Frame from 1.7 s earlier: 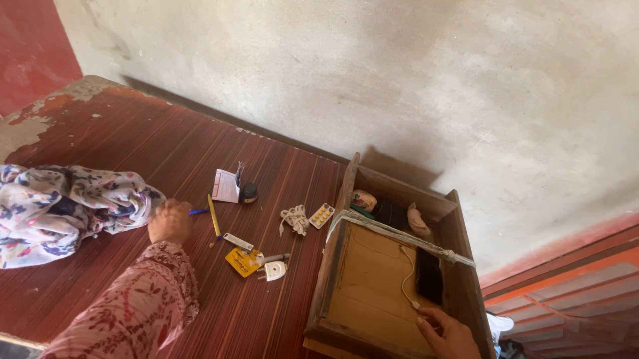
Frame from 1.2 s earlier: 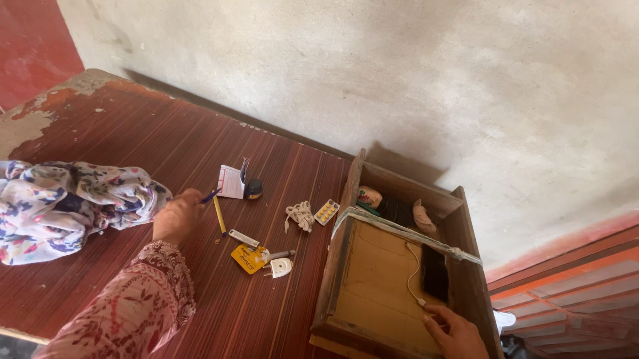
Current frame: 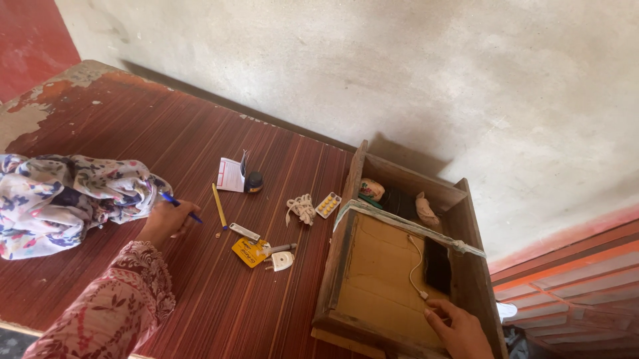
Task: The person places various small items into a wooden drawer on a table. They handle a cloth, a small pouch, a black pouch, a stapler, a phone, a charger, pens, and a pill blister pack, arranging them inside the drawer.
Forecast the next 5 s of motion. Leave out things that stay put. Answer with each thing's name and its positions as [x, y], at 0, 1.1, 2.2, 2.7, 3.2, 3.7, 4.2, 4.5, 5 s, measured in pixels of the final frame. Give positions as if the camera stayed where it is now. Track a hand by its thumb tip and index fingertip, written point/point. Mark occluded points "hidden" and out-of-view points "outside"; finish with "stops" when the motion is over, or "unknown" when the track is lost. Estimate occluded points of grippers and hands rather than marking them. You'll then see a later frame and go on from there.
blue pen: [182, 207] [184, 205] [182, 227] [213, 216] [367, 250] [444, 284] [455, 280] [444, 281] [444, 254]
yellow pencil: [219, 206] [209, 217] [201, 239] [228, 229] [369, 246] [448, 283] [461, 278] [449, 283] [447, 255]
left hand: [194, 207]/[197, 216] [203, 206]/[204, 215] [198, 228]/[193, 232] [229, 201]/[230, 207] [362, 224]/[365, 215] [446, 265]/[447, 258] [459, 286]/[461, 294] [449, 286]/[447, 293] [446, 271]/[435, 267]
right hand: [428, 316]/[431, 308] [430, 316]/[431, 309] [430, 315]/[431, 307] [431, 313]/[428, 305] [437, 324]/[433, 311] [457, 304]/[437, 310] [460, 305]/[446, 308] [486, 301]/[481, 284] [494, 300]/[491, 289]

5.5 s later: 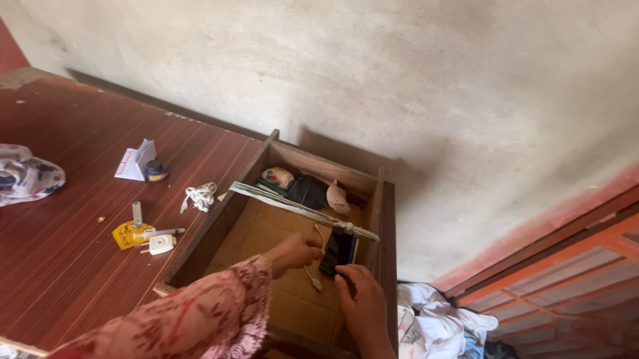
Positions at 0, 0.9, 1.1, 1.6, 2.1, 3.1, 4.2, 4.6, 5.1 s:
silver nail clipper: [137, 213] [137, 213] [137, 213] [137, 213] [143, 209] [167, 196] hidden hidden [188, 233]
left hand: [321, 254]/[322, 256] [150, 237]/[164, 225] [138, 231]/[151, 221] [117, 216]/[125, 209] [119, 225]/[147, 217] [156, 187]/[171, 181] [256, 240]/[255, 235] [261, 234]/[262, 235] [236, 216]/[247, 213]
right hand: [339, 280]/[338, 271] [346, 284]/[341, 272] [345, 287]/[341, 275] [313, 296]/[319, 286] [306, 294]/[318, 287] stops

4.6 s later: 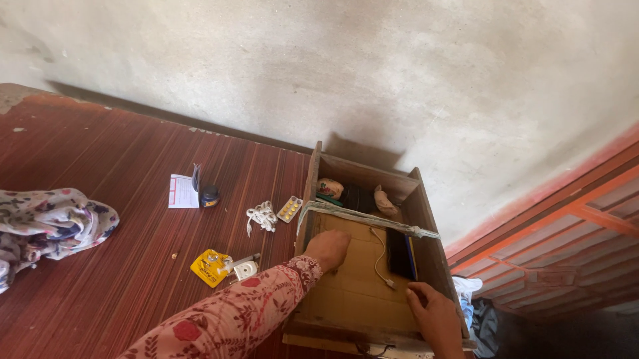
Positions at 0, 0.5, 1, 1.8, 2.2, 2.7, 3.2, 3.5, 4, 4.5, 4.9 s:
small tester screwdriver: [247, 259] [247, 259] [246, 259] [246, 260] [259, 243] [312, 233] [336, 269] [332, 273] [342, 274] stops
left hand: [342, 246]/[340, 246] [343, 236]/[351, 232] [261, 249]/[266, 242] [230, 265]/[229, 263] [250, 253]/[256, 248] [301, 247]/[307, 240] [330, 258]/[332, 255] [324, 253]/[335, 250] [304, 242]/[310, 235] [253, 268]/[252, 252] [247, 276]/[252, 247]

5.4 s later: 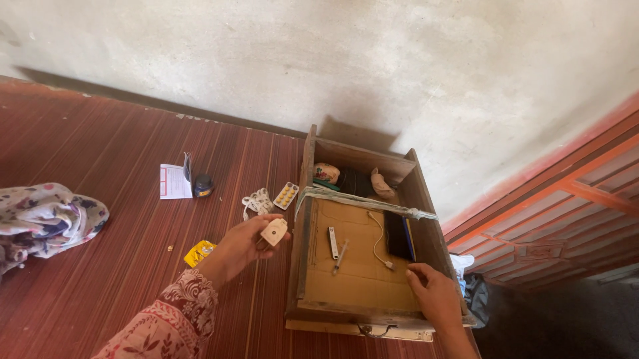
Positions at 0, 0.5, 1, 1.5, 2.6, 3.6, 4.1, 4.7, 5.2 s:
white electrical plug: [274, 231] [325, 225] [349, 231] [348, 233] [349, 227] stops
yellow foil medicine pack: [200, 253] [200, 253] [200, 253] [200, 253] [200, 253] [213, 257] [240, 232] [333, 231] [333, 247]
left hand: [266, 222]/[285, 217] [325, 227]/[334, 220] [346, 243]/[349, 225] [347, 236]/[339, 226] [311, 208]/[320, 201] [217, 277]/[203, 230] [233, 236]/[244, 218] [329, 254]/[333, 207] [331, 237]/[344, 228]

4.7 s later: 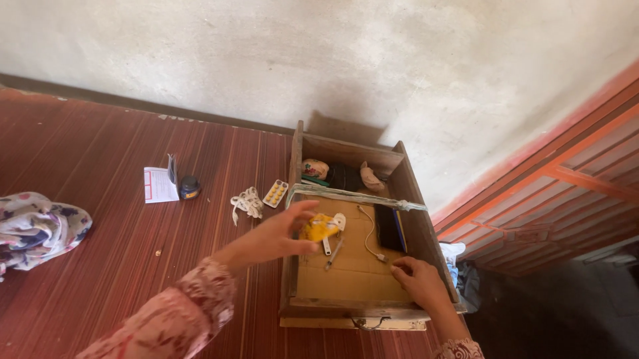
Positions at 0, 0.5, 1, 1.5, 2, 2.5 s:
yellow foil medicine pack: [321, 227] [323, 243] [323, 244] [322, 246] [313, 236] [313, 236]
left hand: [316, 250]/[319, 203] [321, 233]/[333, 223] [321, 228]/[320, 220] [328, 223]/[327, 221] [300, 205]/[309, 198] [275, 201]/[268, 192]

